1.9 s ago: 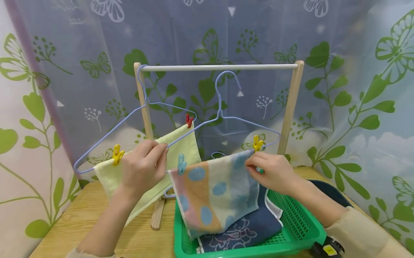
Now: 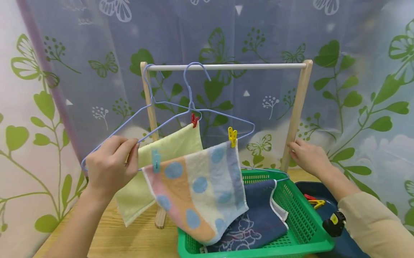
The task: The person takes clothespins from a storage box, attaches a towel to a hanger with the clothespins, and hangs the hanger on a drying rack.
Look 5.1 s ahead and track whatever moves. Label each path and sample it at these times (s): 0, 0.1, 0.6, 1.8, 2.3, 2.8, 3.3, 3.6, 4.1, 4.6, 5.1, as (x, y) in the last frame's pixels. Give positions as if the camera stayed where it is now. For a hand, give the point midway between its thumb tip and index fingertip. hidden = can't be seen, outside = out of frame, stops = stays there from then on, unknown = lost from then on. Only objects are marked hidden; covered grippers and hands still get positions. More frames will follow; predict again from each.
blue hanger with pinned polka-dot towel: (197, 178) (196, 178) (185, 178) (172, 169) (163, 164) (157, 159) (156, 158) (157, 158) (160, 158) stops
left hand: (139, 143) (137, 143) (124, 144) (110, 136) (97, 129) (94, 128) (96, 128) (100, 128) (111, 128) (116, 125) (125, 122)

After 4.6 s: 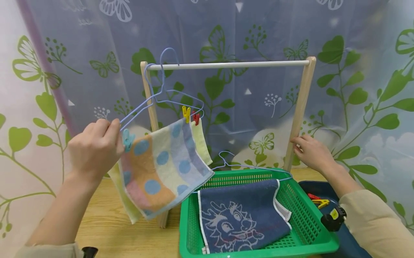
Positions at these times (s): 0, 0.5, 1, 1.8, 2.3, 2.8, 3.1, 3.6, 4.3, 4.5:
left hand: (117, 126) (125, 122) (130, 120) (125, 118) (130, 120) (134, 126) (136, 125) (136, 123) (138, 124) (137, 127)

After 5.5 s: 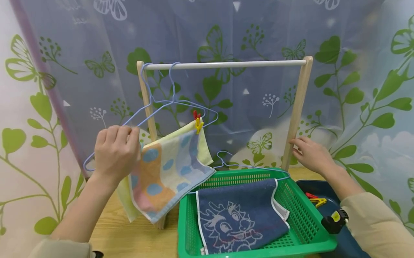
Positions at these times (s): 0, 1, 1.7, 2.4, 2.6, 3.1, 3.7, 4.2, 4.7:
left hand: (138, 133) (195, 190) (187, 196) (191, 184) (201, 179) (217, 170) (220, 167) (220, 172) (223, 165)
right hand: (286, 146) (288, 155) (295, 190) (298, 200) (298, 200) (297, 200) stops

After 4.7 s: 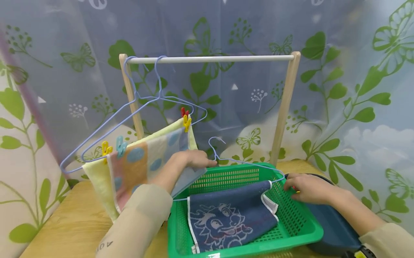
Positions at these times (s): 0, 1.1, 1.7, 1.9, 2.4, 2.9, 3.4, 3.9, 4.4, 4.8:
blue hanger with navy dragon towel: (231, 206) (231, 204) (234, 206) (234, 205) (233, 207) (231, 207) (232, 206) (232, 206) (231, 192) (227, 178)
left hand: (213, 163) (232, 160) (237, 162) (238, 159) (223, 168) (207, 181) (203, 183) (195, 181) (181, 164) (172, 145)

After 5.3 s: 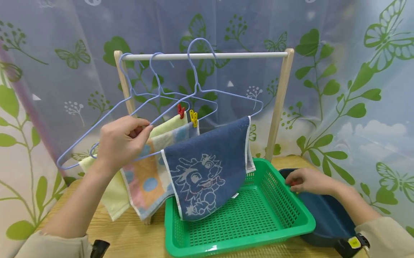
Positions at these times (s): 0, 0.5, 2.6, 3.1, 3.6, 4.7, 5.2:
blue hanger with navy dragon towel: (209, 159) (211, 163) (211, 172) (211, 172) stops
red clothespin: hidden (292, 184) hidden hidden hidden (291, 156) (272, 146)
left hand: (154, 128) (155, 130) (156, 136) (156, 136) stops
right hand: (283, 184) (290, 176) unknown

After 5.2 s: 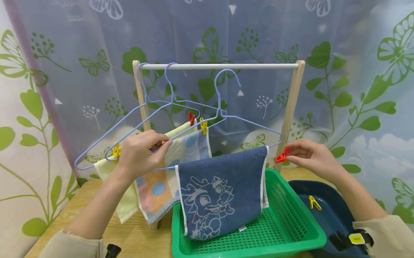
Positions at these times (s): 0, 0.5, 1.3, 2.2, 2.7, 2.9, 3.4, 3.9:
red clothespin: (282, 156) (272, 149) (273, 149) (272, 151) (272, 152) (271, 151) (271, 150) (273, 153)
right hand: (282, 152) (273, 146) (274, 146) (272, 148) (270, 148) (271, 150) (271, 153) (275, 152)

